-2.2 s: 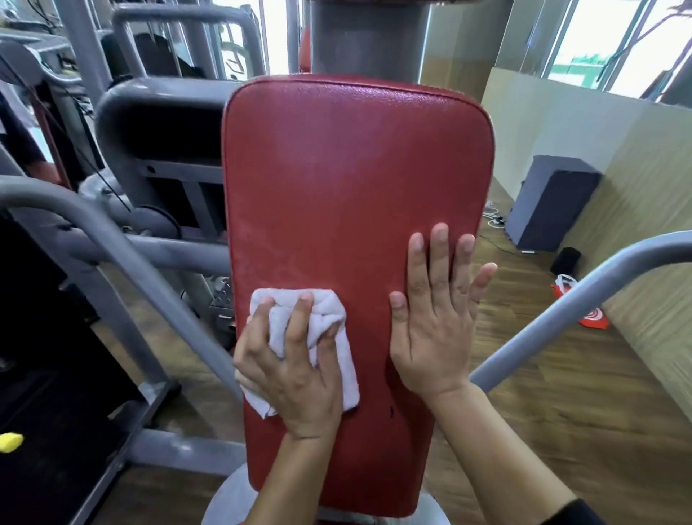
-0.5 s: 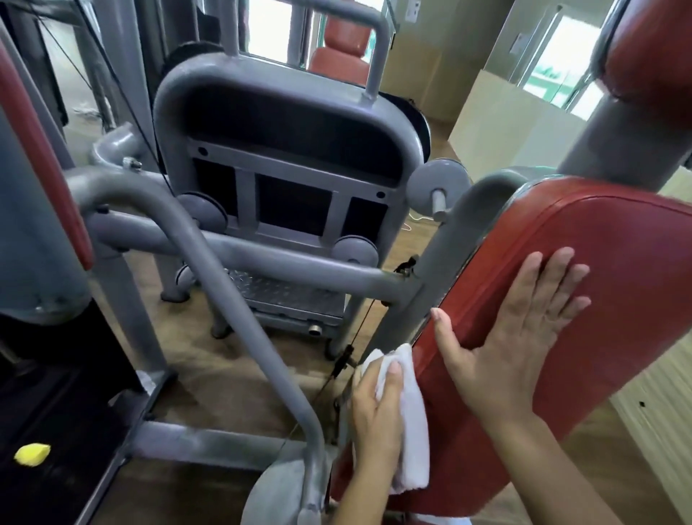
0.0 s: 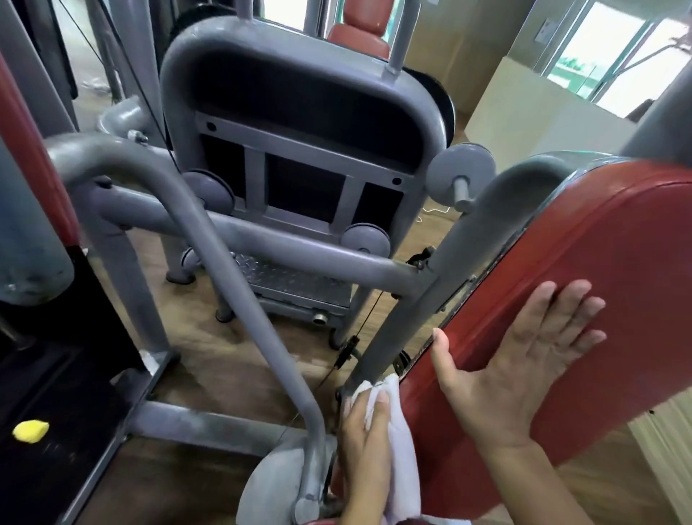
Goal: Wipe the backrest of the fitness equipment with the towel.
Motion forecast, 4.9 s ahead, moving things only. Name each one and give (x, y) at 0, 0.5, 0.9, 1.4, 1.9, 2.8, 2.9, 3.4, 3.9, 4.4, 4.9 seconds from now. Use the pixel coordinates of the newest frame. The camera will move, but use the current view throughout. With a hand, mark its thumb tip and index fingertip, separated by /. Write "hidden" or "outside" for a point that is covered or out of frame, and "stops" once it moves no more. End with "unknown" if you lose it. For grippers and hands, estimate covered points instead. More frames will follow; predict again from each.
white towel: (389, 444) (384, 452) (507, 406) outside outside outside (667, 385) (687, 363) (604, 425) (547, 458) (554, 457)
left hand: (377, 396)/(378, 386) (367, 396)/(370, 407) (502, 354)/(453, 330) outside outside outside outside outside (613, 412)/(686, 383) (629, 420)/(689, 390) (622, 420)/(681, 393)
right hand: (437, 321)/(564, 275) (444, 326)/(568, 280) (670, 373)/outside outside outside outside (671, 368)/(664, 349) outside (607, 406)/(597, 387) (544, 440)/(542, 426) (556, 443)/(541, 421)

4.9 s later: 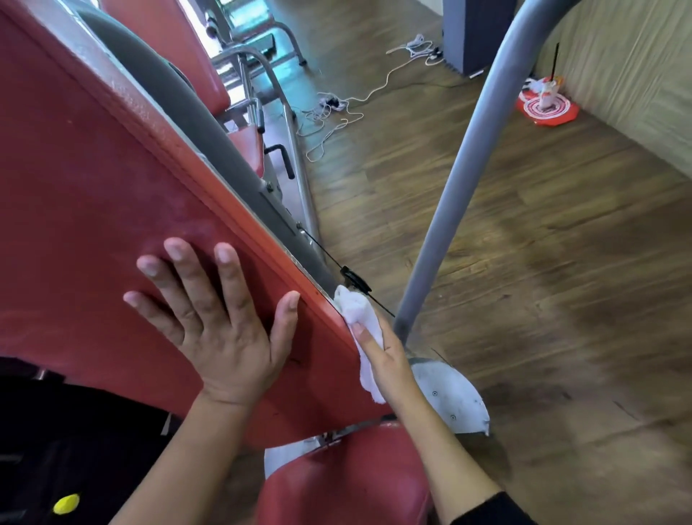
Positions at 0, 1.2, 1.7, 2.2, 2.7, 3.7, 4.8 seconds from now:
white towel: (362, 333) (350, 330) (359, 342) (367, 359) (347, 372) (290, 378) (262, 358)
left hand: (290, 290)/(216, 248) (286, 287)/(220, 243) (281, 294)/(219, 251) (298, 387)/(281, 352) (190, 393)/(132, 364) (152, 342)/(71, 311) (152, 349)/(60, 317)
right hand: (348, 321)/(349, 301) (351, 305)/(333, 298) (364, 320)/(351, 304) (379, 343)/(375, 327) (336, 378)/(372, 343) (291, 363)/(316, 334) (226, 349)/(275, 314)

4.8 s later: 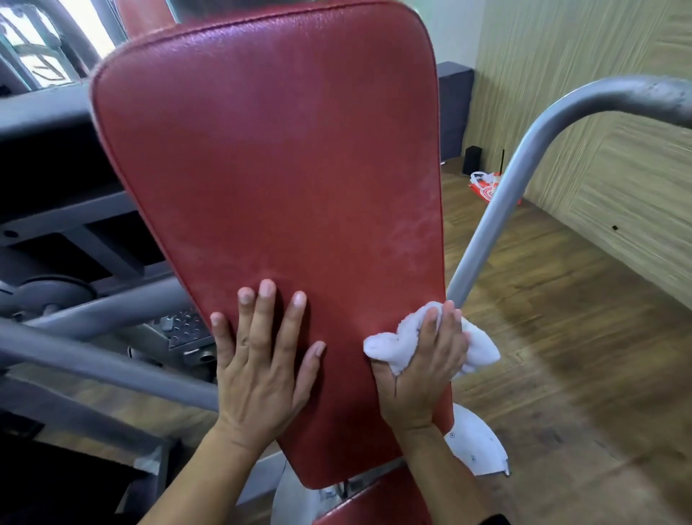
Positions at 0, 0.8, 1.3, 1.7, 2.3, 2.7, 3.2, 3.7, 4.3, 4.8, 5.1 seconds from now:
white towel: (424, 339) (429, 471) (329, 416) (283, 308) (348, 400) (354, 411) (359, 418) (353, 399) (351, 349) (349, 394) (292, 415)
left hand: (317, 334)/(293, 285) (491, 504)/(404, 364) (352, 411)/(246, 360) (359, 301)/(255, 253) (383, 386)/(385, 367) (390, 382)/(408, 381) (400, 395)/(397, 374) (412, 376)/(392, 353) (414, 324)/(397, 303) (392, 370)/(388, 355) (342, 379)/(325, 364)
right hand: (379, 337)/(440, 300) (450, 415)/(403, 388) (464, 348)/(492, 288) (436, 309)/(447, 262) (444, 337)/(450, 304) (445, 345)/(444, 307) (446, 349)/(443, 310) (447, 352)/(443, 311) (448, 352)/(444, 312) (446, 349)/(446, 311) (424, 377)/(437, 341)

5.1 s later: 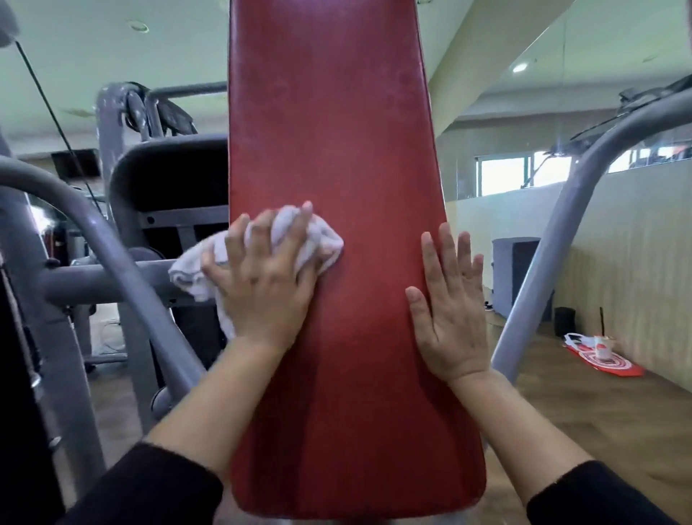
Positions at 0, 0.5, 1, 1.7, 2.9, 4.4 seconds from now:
white towel: (256, 258) (254, 323) (303, 387) (331, 313) (380, 455) outside
left hand: (320, 246)/(305, 205) (308, 310)/(306, 273) (353, 389)/(367, 353) (391, 291)/(360, 258) (414, 478)/(434, 443) outside
right hand: (415, 279)/(432, 232) (414, 282)/(425, 235) (421, 308)/(431, 256) (455, 333)/(445, 282) (452, 332)/(448, 281) outside

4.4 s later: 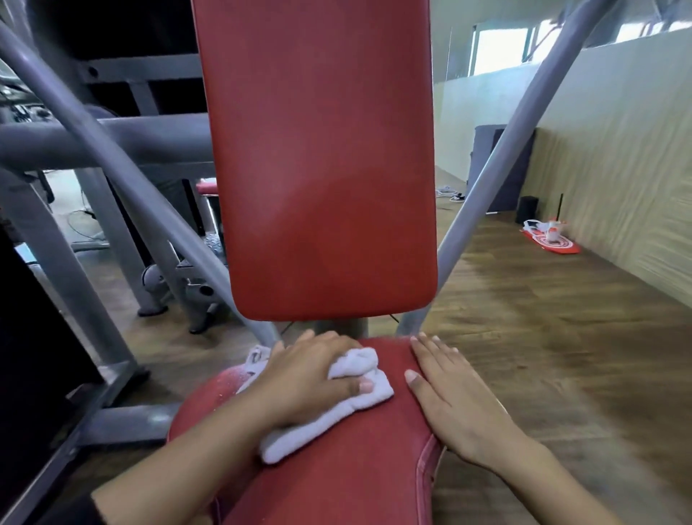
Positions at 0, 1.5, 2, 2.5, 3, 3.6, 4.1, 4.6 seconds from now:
white towel: (322, 398) (281, 375) (264, 410) (230, 384) (196, 390) (179, 429) (167, 465) outside
left hand: (374, 379)/(367, 347) (329, 342)/(305, 348) (320, 371)/(286, 375) (282, 349)/(258, 358) (244, 353)/(226, 367) (223, 372)/(204, 384) (169, 417)/(165, 417) (186, 495)/(170, 488)
right hand: (411, 377)/(409, 328) (410, 372)/(408, 332) (406, 366)/(409, 334) (315, 379)/(323, 338) (307, 388)/(314, 351) (288, 396)/(312, 352) (271, 420)/(290, 367) (274, 421)/(291, 369)

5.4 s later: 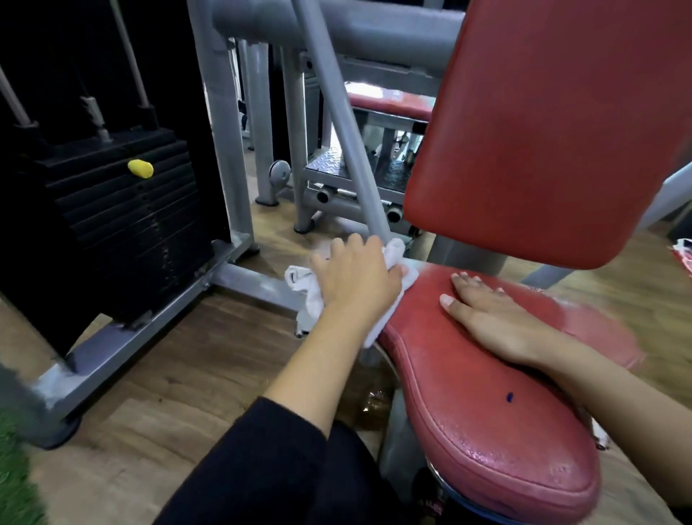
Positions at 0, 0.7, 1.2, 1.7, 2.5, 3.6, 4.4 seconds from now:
white towel: (348, 290) (409, 274) (431, 311) (475, 365) (458, 357) (427, 305) (528, 317)
left hand: (399, 259)/(376, 253) (466, 259)/(439, 257) (492, 293)/(459, 293) (559, 376)/(523, 353) (541, 356)/(486, 335) (396, 222)/(403, 260) (418, 270)/(417, 260)
right hand: (440, 297)/(449, 269) (520, 298)/(528, 277) (518, 299)/(530, 279) (523, 302)/(536, 284) (531, 303)/(540, 284) (420, 304)/(417, 256) (479, 310)/(473, 262)

